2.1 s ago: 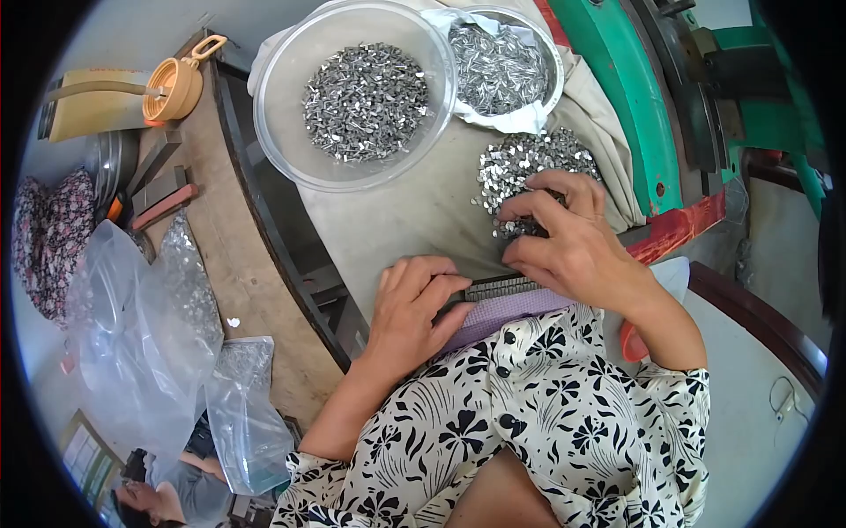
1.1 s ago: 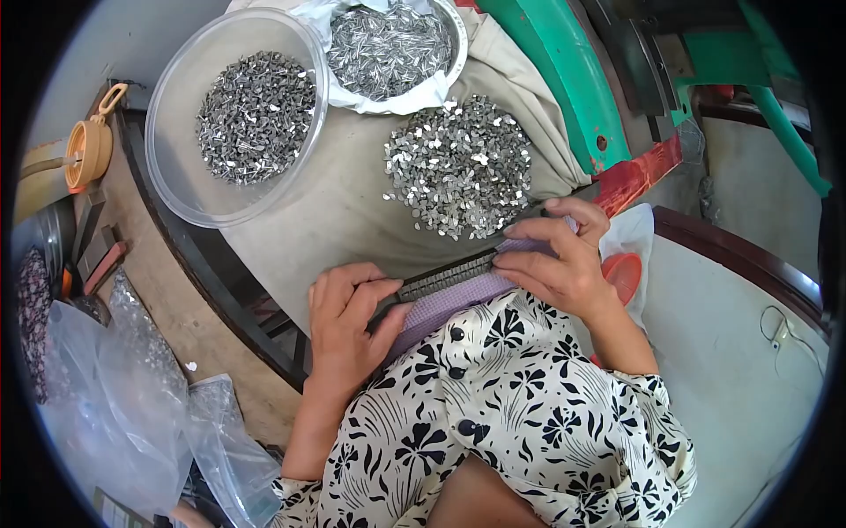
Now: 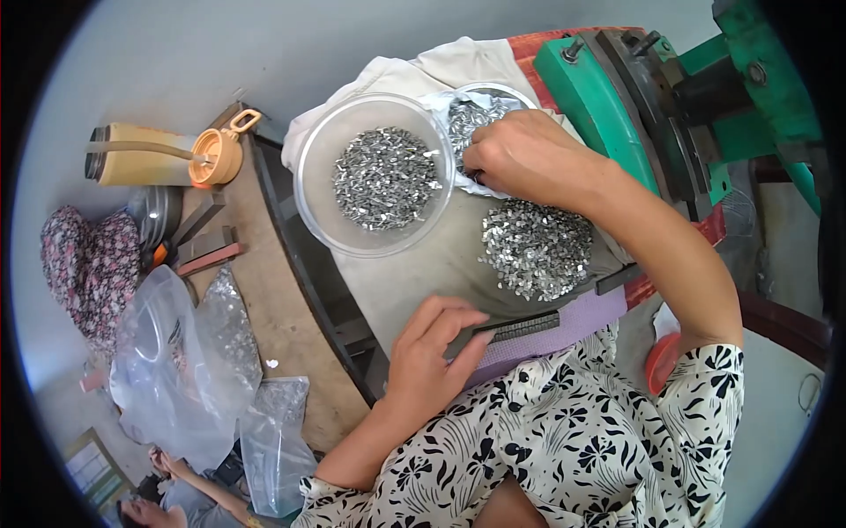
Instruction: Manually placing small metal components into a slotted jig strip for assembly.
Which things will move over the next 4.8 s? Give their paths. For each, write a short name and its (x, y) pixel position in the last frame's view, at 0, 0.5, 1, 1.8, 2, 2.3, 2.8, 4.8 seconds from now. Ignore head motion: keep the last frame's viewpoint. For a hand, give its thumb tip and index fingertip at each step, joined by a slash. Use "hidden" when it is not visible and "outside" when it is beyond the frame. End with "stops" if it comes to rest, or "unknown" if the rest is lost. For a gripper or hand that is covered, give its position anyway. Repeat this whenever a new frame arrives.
pinch of thin metal pins: hidden (487, 164) (493, 119) (502, 118) (504, 118) (507, 118) (517, 116) (528, 189)
left hand: (484, 342)/(478, 320) (460, 231)/(462, 210) (482, 136)/(470, 103) (497, 136)/(488, 138) (497, 131)/(488, 127) (496, 125)/(487, 122) (510, 123)/(514, 113) (476, 159)/(482, 133)
right hand: (493, 167)/(483, 161) (495, 173)/(492, 160) (493, 110)/(483, 118) (517, 133)/(492, 139) (517, 127)/(491, 132) (515, 120)/(491, 124) (524, 104)/(502, 117) (525, 192)/(525, 192)

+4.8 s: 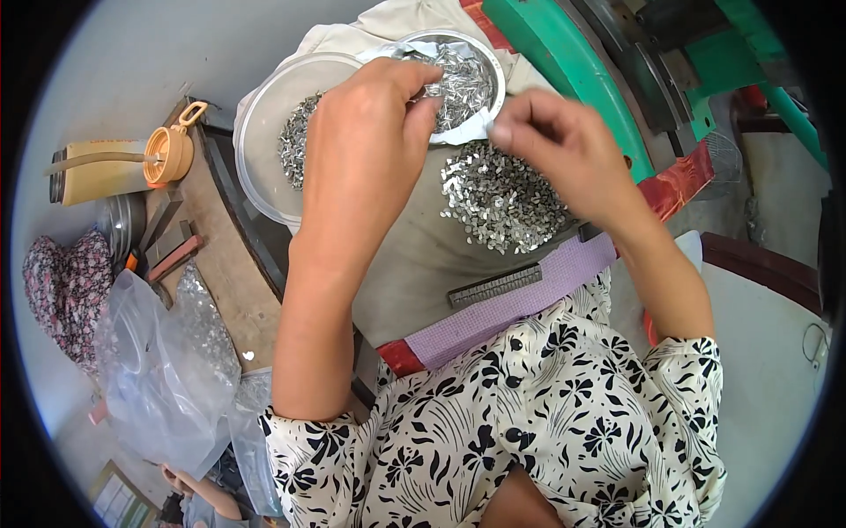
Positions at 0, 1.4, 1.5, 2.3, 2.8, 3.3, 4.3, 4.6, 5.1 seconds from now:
dark slotted jig strip: (494, 286) (494, 286) (494, 286) (494, 286) (494, 286) (494, 286) (454, 296) stops
pinch of thin metal pins: (488, 127) hidden hidden hidden hidden hidden (438, 298) (443, 297) (445, 295)
left hand: (424, 101)/(427, 73) (442, 290)/(439, 280) (435, 292)/(433, 285) (462, 269)/(465, 258) (436, 148)/(442, 126) (441, 322)/(426, 300) (448, 322)/(422, 316) stops
right hand: (484, 129)/(486, 132) (496, 269)/(496, 259) (499, 269)/(498, 260) (499, 271)/(497, 265) (500, 267)/(501, 259) (487, 275)/(489, 267) (456, 305)/(458, 290) stops

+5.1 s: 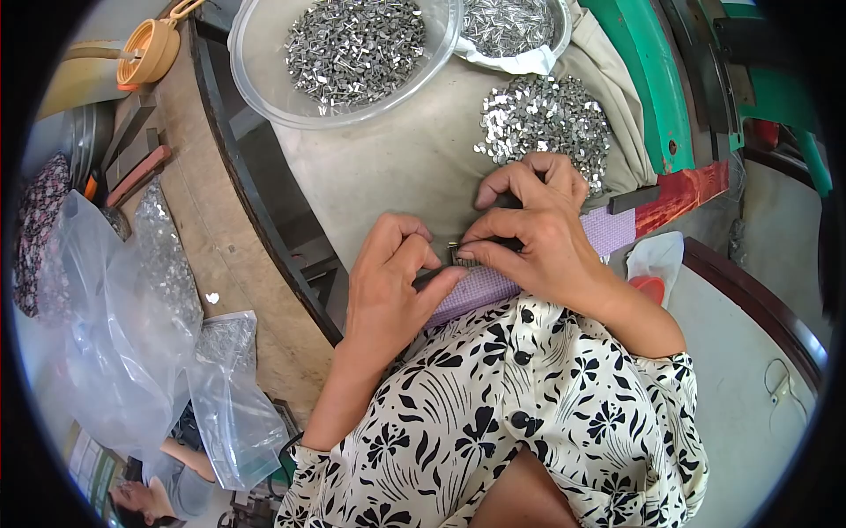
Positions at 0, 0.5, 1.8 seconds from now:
pinch of thin metal pins: (455, 246) (455, 247) (476, 244)
left hand: (451, 277)/(421, 270) (429, 268)/(435, 244) (435, 244)/(437, 234)
right hand: (473, 257)/(477, 242) (483, 257)/(486, 242) (519, 249)/(522, 234)

